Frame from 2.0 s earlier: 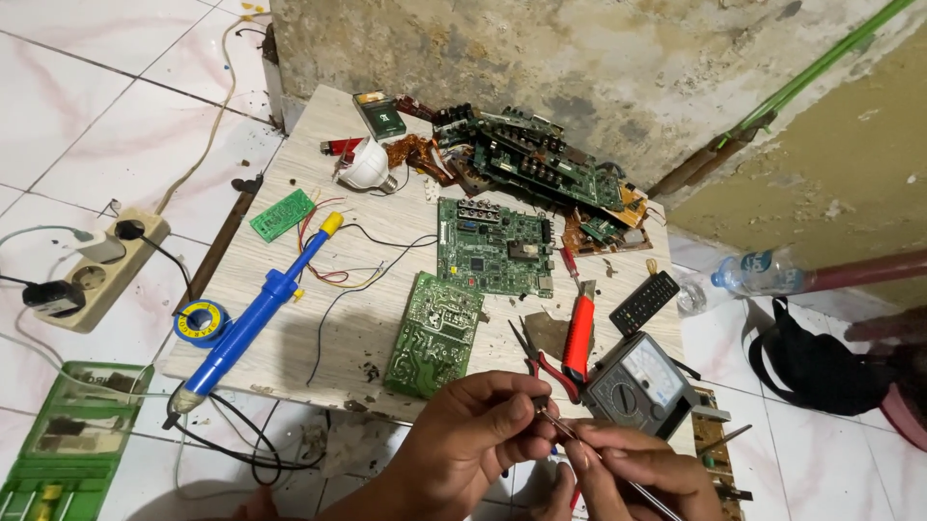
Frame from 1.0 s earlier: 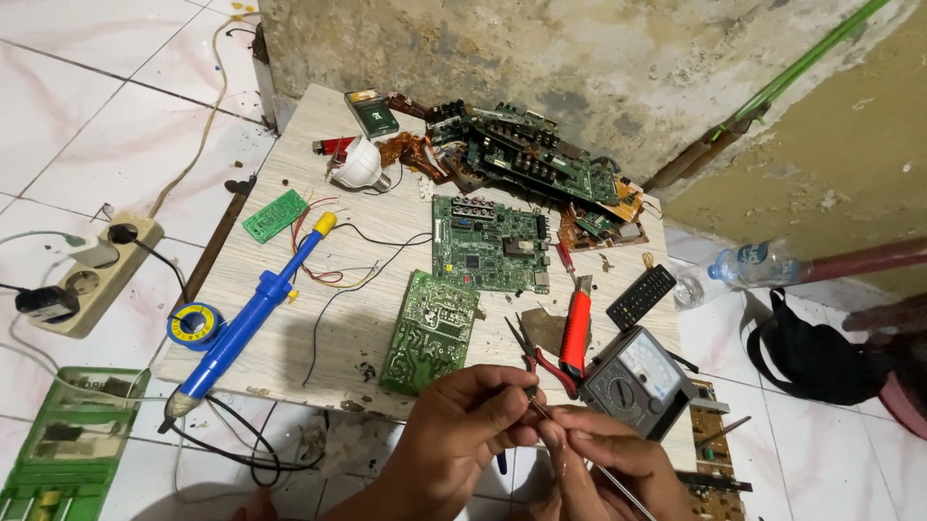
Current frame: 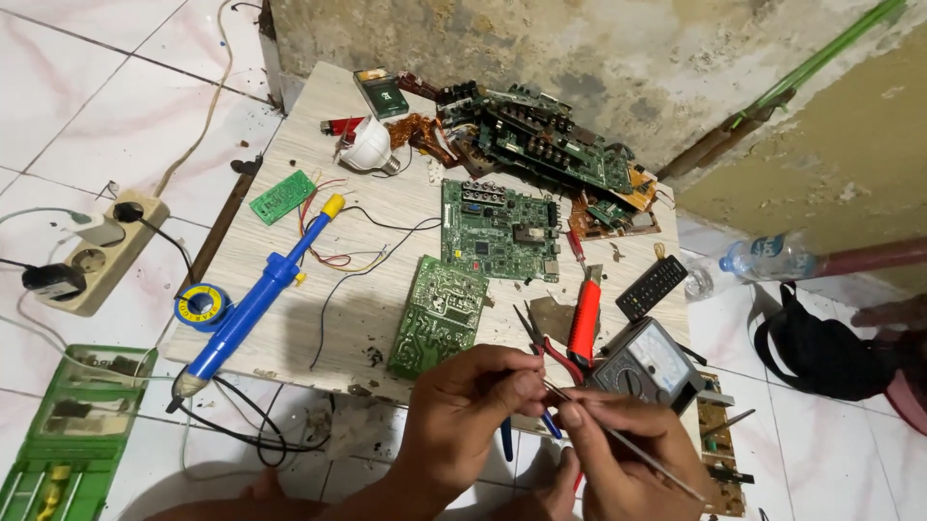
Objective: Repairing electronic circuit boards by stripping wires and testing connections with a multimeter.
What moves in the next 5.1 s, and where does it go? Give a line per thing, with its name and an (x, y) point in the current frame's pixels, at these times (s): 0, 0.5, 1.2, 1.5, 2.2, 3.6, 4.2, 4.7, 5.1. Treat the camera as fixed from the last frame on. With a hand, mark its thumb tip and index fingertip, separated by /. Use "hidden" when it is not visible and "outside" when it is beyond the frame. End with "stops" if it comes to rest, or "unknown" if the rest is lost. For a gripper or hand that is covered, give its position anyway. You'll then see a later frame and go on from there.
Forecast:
metal tweezers: (629, 444) (666, 462) (640, 465) (641, 469) (640, 469) (629, 476) (623, 473) (635, 459) (611, 462)
small copper wire coil component: (542, 382) (532, 363) (548, 389) (551, 393) (553, 395) (544, 404) (541, 401) (539, 395) (522, 394)
left hand: (528, 389)/(537, 366) (508, 365)/(531, 350) (528, 389)/(551, 383) (531, 396)/(553, 386) (534, 403)/(554, 386) (546, 434)/(538, 397) (546, 429)/(538, 397) (542, 423)/(538, 385) (539, 412)/(523, 385)
right hand: (572, 417)/(600, 425) (617, 435)/(648, 428) (606, 457)/(623, 446) (599, 450)/(637, 438) (591, 450)/(617, 438) (623, 501)/(623, 470) (593, 488)/(595, 452) (591, 456)/(615, 434) (570, 456)/(601, 439)

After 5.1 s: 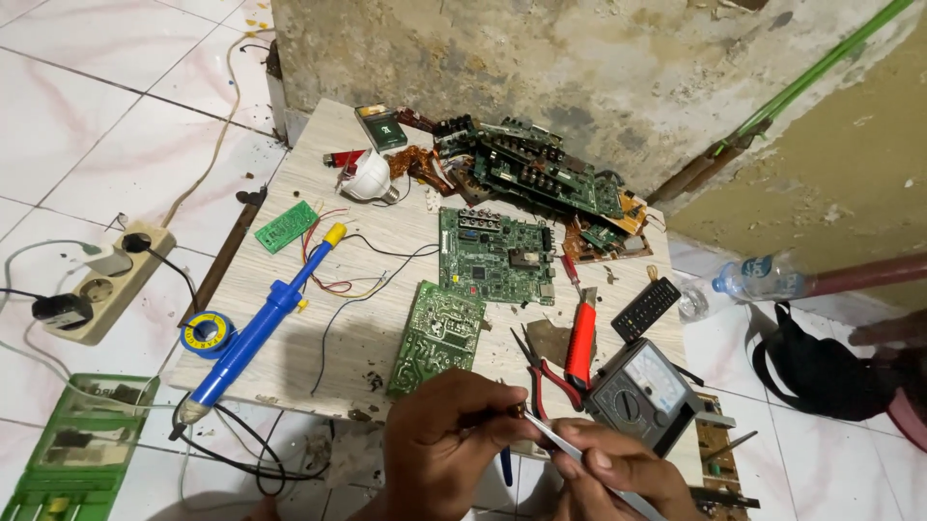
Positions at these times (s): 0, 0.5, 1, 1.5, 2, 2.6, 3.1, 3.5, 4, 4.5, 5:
metal tweezers: (605, 479) (602, 454) (606, 457) (683, 476) (615, 481) (614, 492) (616, 477) (595, 479) (632, 486) (644, 491) (629, 463)
small copper wire coil component: (516, 411) (514, 407) (517, 405) (523, 411) (524, 403) (524, 407) (523, 405) (522, 402) (519, 397) (522, 400) (541, 437)
left hand: (532, 428)/(517, 403) (520, 428)/(516, 398) (524, 424)/(519, 397) (522, 430)/(528, 401) (522, 426)/(529, 394) (525, 430)/(525, 401) (525, 428)/(527, 399) (526, 424)/(523, 398) (525, 421)/(520, 390) (528, 425)/(524, 391) (545, 466)/(541, 428)
right hand: (567, 474)/(595, 456) (575, 449)/(601, 447) (581, 448)/(607, 448) (644, 446)/(676, 445) (572, 466)/(605, 453) (561, 454)/(591, 452) (569, 457)/(610, 457) (559, 463)/(582, 458) (586, 464)/(610, 447) (595, 465)/(627, 451) (588, 448)/(576, 421)

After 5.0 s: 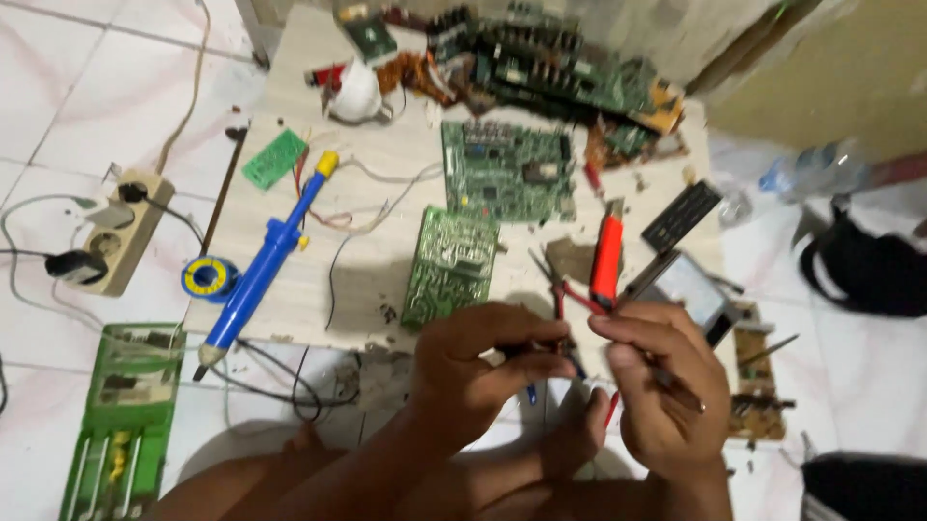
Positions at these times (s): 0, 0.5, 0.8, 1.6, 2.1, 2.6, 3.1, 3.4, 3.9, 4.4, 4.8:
metal tweezers: (659, 370) (633, 376) (619, 378) (628, 363) (634, 352) (672, 365) (644, 358) (636, 363) (662, 364) (659, 354) (657, 353)
small copper wire coil component: (559, 346) hidden hidden hidden (531, 342) (523, 326) (540, 336) (541, 338) (537, 324) stops
left hand: (564, 376)/(559, 336) (544, 383)/(531, 353) (535, 377)/(531, 357) (579, 365)/(579, 345) (540, 359)/(542, 333) (531, 343)/(532, 320) (544, 362)/(550, 325) (545, 364)/(549, 330) (540, 340)/(540, 310) (533, 365)/(550, 301) (539, 356)/(541, 313)
right hand: (612, 356)/(599, 329) (579, 413)/(584, 392) (585, 382)/(593, 363) (651, 346)/(649, 349) (600, 336)/(599, 336) (615, 362)/(611, 363) (570, 360)/(569, 323) (582, 345)/(578, 337) (615, 337)/(614, 331) (616, 321)/(612, 316) (612, 327)/(611, 316)

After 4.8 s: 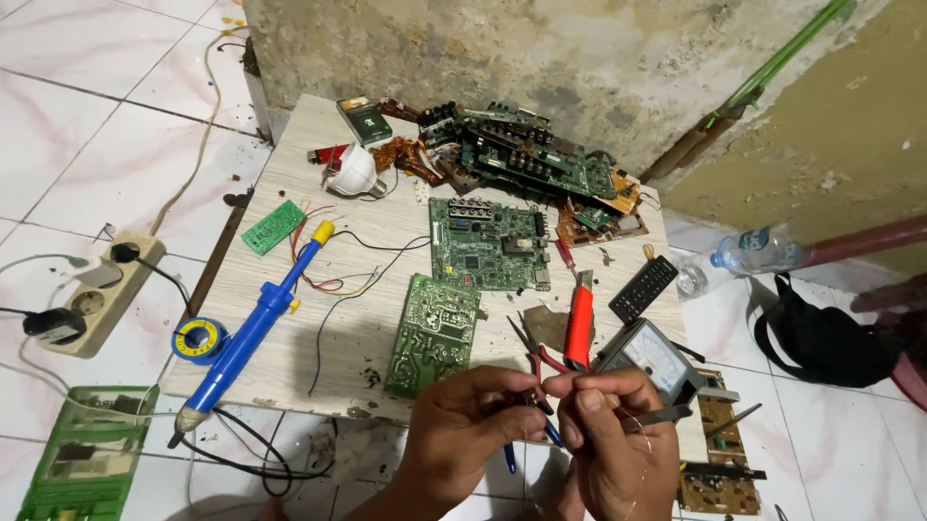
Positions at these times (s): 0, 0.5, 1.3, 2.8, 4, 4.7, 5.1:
metal tweezers: (630, 421) (635, 450) (650, 441) hidden hidden (689, 457) (646, 465)
small copper wire coil component: (529, 397) (528, 397) (539, 404) (539, 403) (544, 413) (517, 387) (518, 389)
left hand: (528, 427)/(529, 387) (532, 418)/(522, 393) (532, 428)/(529, 406) (531, 435)/(525, 394) (531, 427)/(540, 408) (501, 389)/(524, 371) (498, 390)/(524, 376)
right hand: (590, 399)/(589, 388) (588, 414)/(594, 404) (601, 410)/(604, 402) (572, 417)/(572, 411) (557, 429)/(556, 420) (769, 457)/(641, 418) (606, 461)/(643, 439)

